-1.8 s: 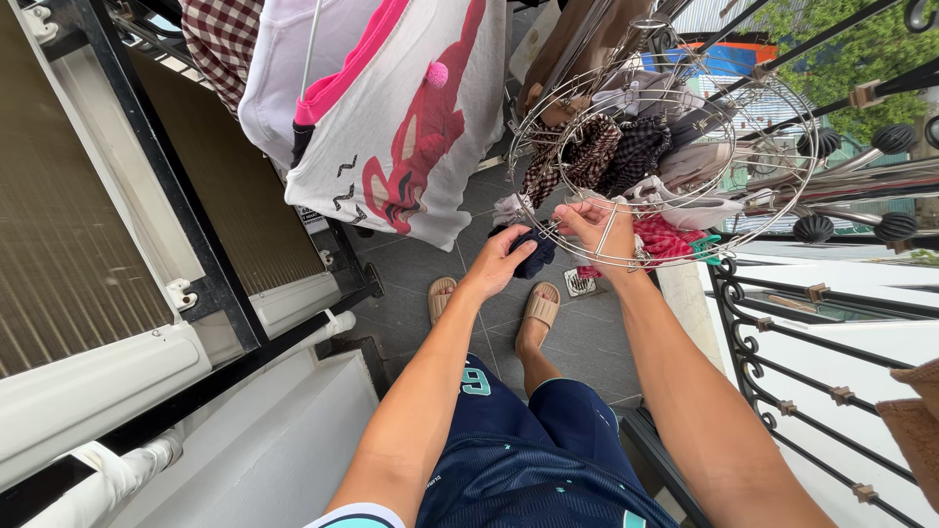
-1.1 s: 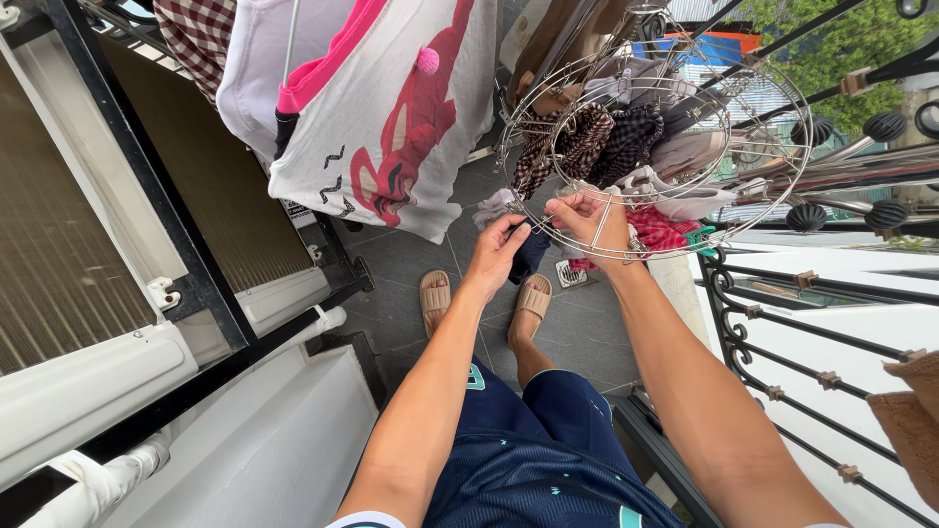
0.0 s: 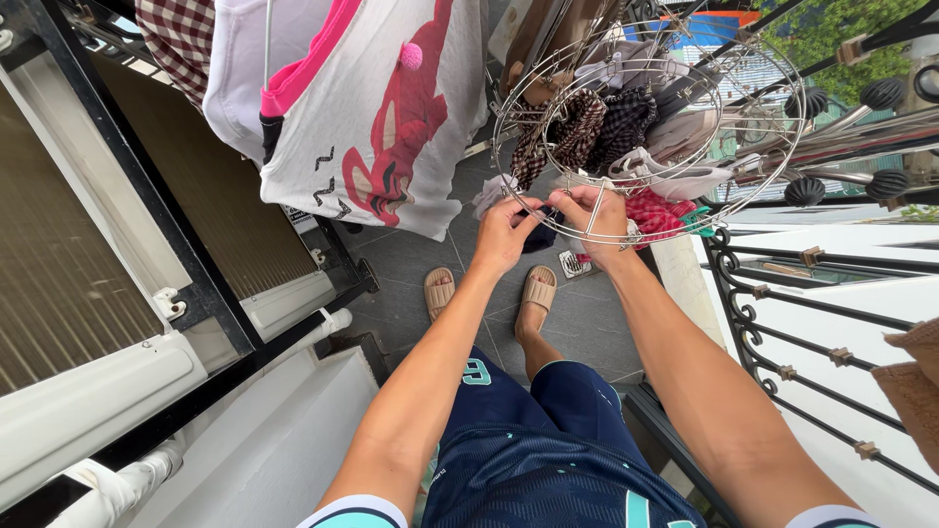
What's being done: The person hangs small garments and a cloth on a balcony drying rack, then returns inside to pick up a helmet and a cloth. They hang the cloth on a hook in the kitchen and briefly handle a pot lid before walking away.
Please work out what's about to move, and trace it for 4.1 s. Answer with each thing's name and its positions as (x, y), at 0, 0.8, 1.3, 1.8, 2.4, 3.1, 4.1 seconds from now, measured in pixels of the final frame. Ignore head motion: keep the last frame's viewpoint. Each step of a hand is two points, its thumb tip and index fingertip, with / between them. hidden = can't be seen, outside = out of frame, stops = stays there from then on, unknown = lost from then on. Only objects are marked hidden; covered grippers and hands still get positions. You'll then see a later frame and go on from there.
small navy garment: (538, 232) (535, 188) (535, 188) hidden hidden hidden hidden
gray-framed glass door: (675, 455) (675, 455) (675, 455) (675, 455) outside outside (782, 469)
left hand: (541, 214)/(542, 208) (452, 281)/(450, 270) (304, 364)/(297, 348) outside outside (273, 518)/outside outside
right hand: (555, 198)/(553, 198) (533, 309)/(530, 276) (338, 342)/(322, 295) outside outside outside outside

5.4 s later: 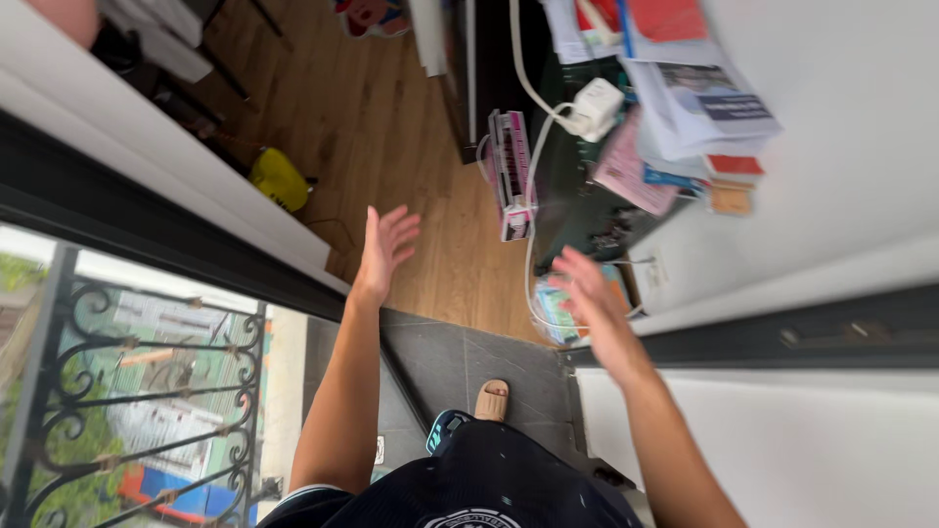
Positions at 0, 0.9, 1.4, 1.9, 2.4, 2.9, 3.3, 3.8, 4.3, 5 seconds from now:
left hand: (368, 210)/(404, 206) outside outside outside outside outside outside outside outside outside
right hand: (574, 280)/(567, 250) outside outside outside outside outside outside outside outside outside

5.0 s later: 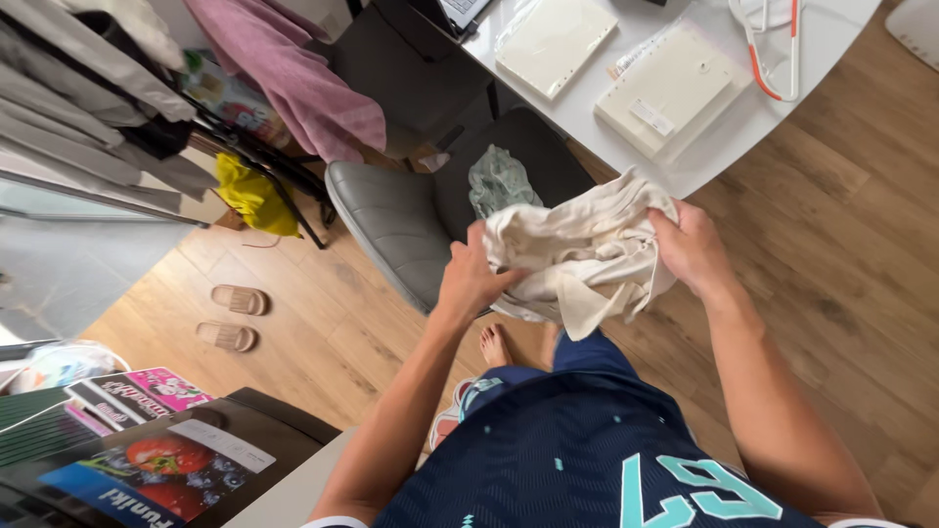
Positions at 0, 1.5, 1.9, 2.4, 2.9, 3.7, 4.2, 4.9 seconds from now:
cream-white shorts: (580, 257) (655, 279) (633, 356) (594, 295) (621, 276) (663, 218) (683, 261) (748, 358)
white and orange hanger: (772, 44) (772, 44) (772, 44) (772, 44) (772, 44) outside outside (817, 252)
left hand: (522, 278)/(480, 229) (496, 286)/(486, 296) (510, 351)/(503, 350) (519, 309)/(494, 316) (548, 244)/(550, 263) (599, 228)/(600, 237) (625, 269)/(608, 287) (680, 290)/(645, 319)
right hand: (651, 211)/(641, 206) (719, 175)/(725, 179) (670, 265)/(675, 264) (657, 256)/(657, 243) (683, 243)/(675, 234) (744, 61)/(756, 44) outside/(897, 8) (856, 207)/(831, 226)

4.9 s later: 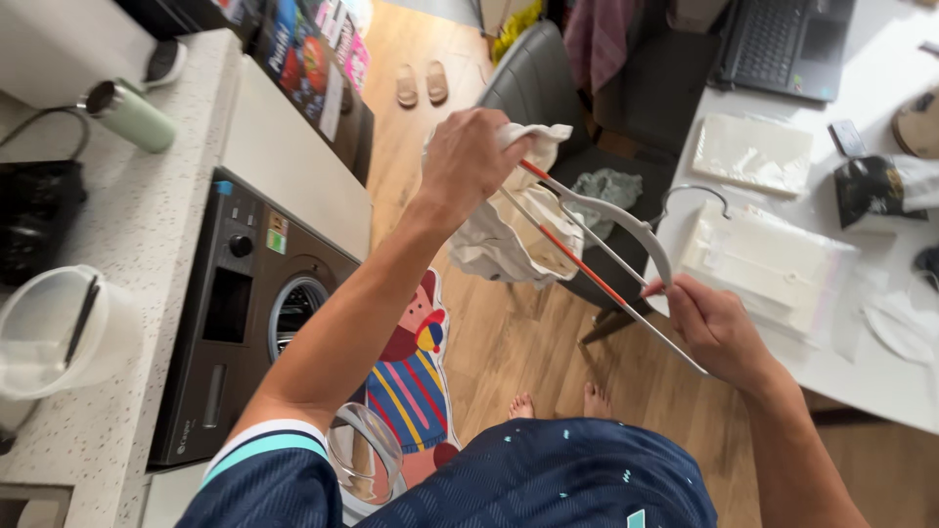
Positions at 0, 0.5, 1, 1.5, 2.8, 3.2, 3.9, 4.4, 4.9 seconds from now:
cream-white shorts: (506, 213) (552, 198) (506, 218) (568, 244) (502, 323) (564, 343) (488, 337) (412, 216) (365, 198)
mint green patterned garment: (602, 201) (602, 201) (602, 201) (602, 201) (602, 201) (602, 201) (602, 201) (580, 209) (523, 181)
white and orange hanger: (609, 249) (665, 149) (631, 64) (570, 176) (539, 299) (534, 277) (456, 286) (368, 198) (315, 186)
left hand: (532, 138)/(506, 141) (619, 100)/(545, 102) (498, 48)/(428, 100) (449, 215)/(419, 241) (407, 229)/(402, 267) (497, 315)/(466, 298) (423, 318)/(408, 327) (376, 242)/(365, 258) (334, 222)/(336, 252)
right hand: (668, 290)/(647, 295) (754, 177)/(756, 162) (606, 257)/(616, 235) (720, 230)/(751, 199) (590, 321)/(603, 329) (596, 282)/(618, 307) (563, 252)/(556, 253) (543, 225)/(563, 219) (498, 183)/(512, 193)

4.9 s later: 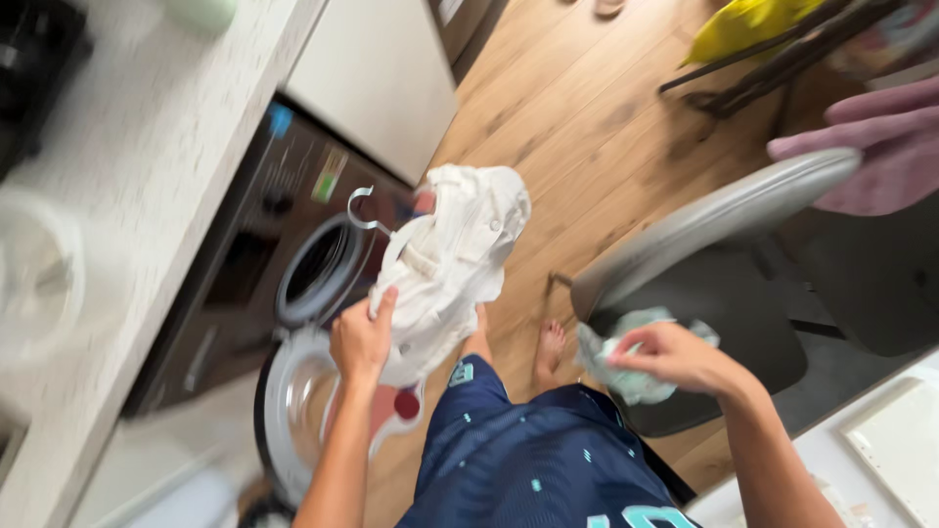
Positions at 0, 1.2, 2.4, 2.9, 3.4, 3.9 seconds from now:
cream-white shorts: (448, 264) outside outside outside outside outside
mint green patterned garment: (643, 356) outside outside outside outside outside
white and orange hanger: (393, 242) hidden outside outside outside outside
left hand: (397, 293)/(384, 315) outside outside outside outside outside
right hand: (615, 361)/(621, 363) outside outside outside outside outside

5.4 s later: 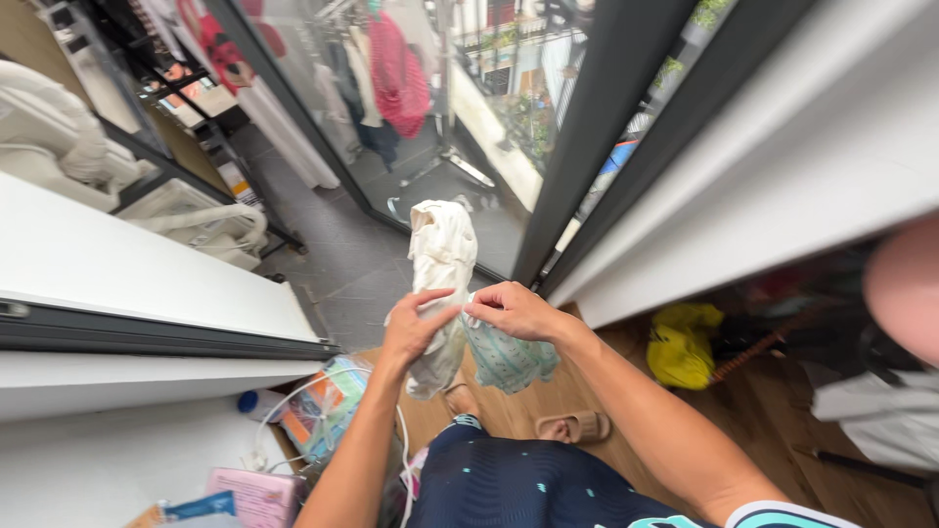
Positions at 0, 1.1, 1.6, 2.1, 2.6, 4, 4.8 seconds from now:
gray-framed glass door: (440, 117) (440, 117) (440, 117) (440, 117) (461, 68) (284, 116) (274, 97)
cream-white shorts: (437, 286) (229, 169) (193, 121) (213, 51) (238, 21) (245, 17) (266, 10)
mint green patterned garment: (508, 352) (298, 191) (245, 157) (214, 113) (229, 75) (208, 29) (224, 23)
left hand: (455, 309)/(450, 292) (259, 179)/(256, 186) (217, 144)/(217, 151) (212, 92)/(212, 96) (221, 57)/(221, 59) (199, 22)/(207, 23) (210, 15)/(220, 15)
right hand: (468, 310)/(480, 322) (278, 158)/(275, 157) (229, 94)/(234, 93) (210, 34)/(222, 37) outside (264, 38)/(278, 55) (302, 69)/(309, 78)

